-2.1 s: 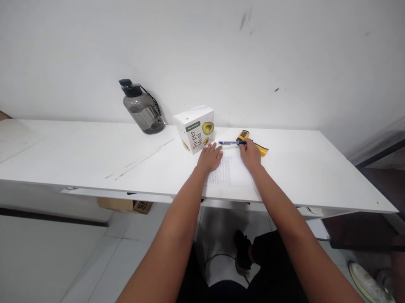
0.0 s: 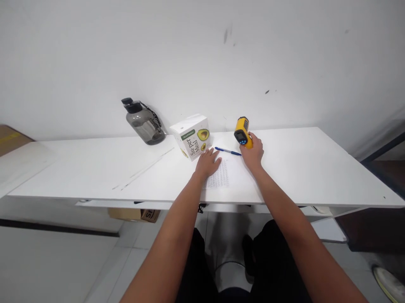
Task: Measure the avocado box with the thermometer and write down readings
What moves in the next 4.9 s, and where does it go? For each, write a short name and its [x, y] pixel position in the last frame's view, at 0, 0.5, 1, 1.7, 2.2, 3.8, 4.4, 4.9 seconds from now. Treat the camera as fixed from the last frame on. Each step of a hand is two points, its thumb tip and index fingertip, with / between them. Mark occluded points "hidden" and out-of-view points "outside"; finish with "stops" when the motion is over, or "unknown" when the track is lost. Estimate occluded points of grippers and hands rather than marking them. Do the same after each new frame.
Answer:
white avocado box: [191, 137] [191, 137] [196, 137] [203, 137] [203, 137] [199, 136] [201, 137] hidden
yellow infrared thermometer: [243, 133] [229, 143] [225, 149] [224, 150] [223, 150] [236, 140] [236, 141] [245, 140]
left hand: [220, 158]/[218, 151] [212, 154]/[208, 147] unknown
right hand: [243, 145]/[247, 133] [232, 152]/[232, 141] [231, 155]/[228, 146] [227, 156]/[226, 148] [227, 155]/[226, 148] [233, 148]/[240, 140] [235, 149]/[243, 139] [244, 147]/[251, 140]

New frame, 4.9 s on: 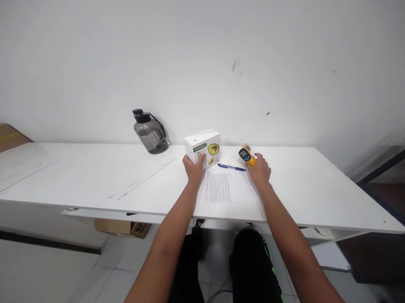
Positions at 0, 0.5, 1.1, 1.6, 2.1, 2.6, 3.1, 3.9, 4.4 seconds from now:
blue pen: [232, 167] [232, 167] [232, 167] [230, 168] [242, 159] [242, 173] [239, 173] stops
right hand: [247, 162]/[253, 156] [249, 164]/[253, 157] [251, 166]/[247, 157] [238, 167]/[236, 169] [232, 165]/[234, 161] [230, 167]/[231, 172] [230, 168]/[236, 178] stops

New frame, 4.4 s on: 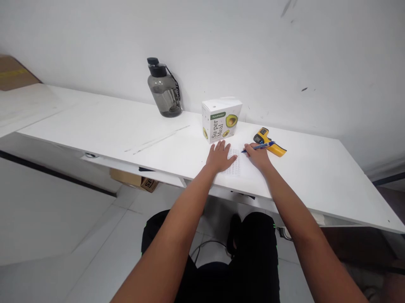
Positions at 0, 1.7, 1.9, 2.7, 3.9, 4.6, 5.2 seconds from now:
yellow infrared thermometer: [267, 141] [267, 141] [267, 141] [267, 141] [267, 141] [263, 139] [268, 129]
blue pen: [258, 147] hidden [258, 151] [245, 156] [239, 155] stops

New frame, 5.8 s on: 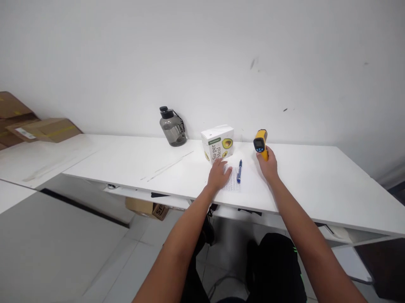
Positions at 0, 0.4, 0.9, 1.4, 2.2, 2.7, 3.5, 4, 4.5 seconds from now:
white avocado box: [218, 143] [218, 142] [224, 144] [225, 143] [228, 143] [228, 143] [228, 143] [226, 143] [223, 143]
yellow infrared thermometer: [261, 144] [246, 153] [242, 156] [243, 160] [242, 159] [242, 159] [243, 159] [246, 156] [255, 150]
left hand: [230, 169]/[227, 163] [217, 145]/[204, 142] [219, 144]/[212, 142] [221, 147]/[212, 144] [224, 148]/[213, 143] [223, 148]/[212, 143] [224, 149]/[213, 144] [222, 147]/[211, 144] [221, 147]/[209, 144]
right hand: [257, 154]/[263, 146] [244, 162]/[247, 152] [243, 164]/[243, 157] [242, 165]/[244, 159] [242, 164]/[243, 159] [242, 164]/[244, 158] [243, 164]/[245, 160] [243, 163]/[248, 155] [249, 156]/[259, 150]

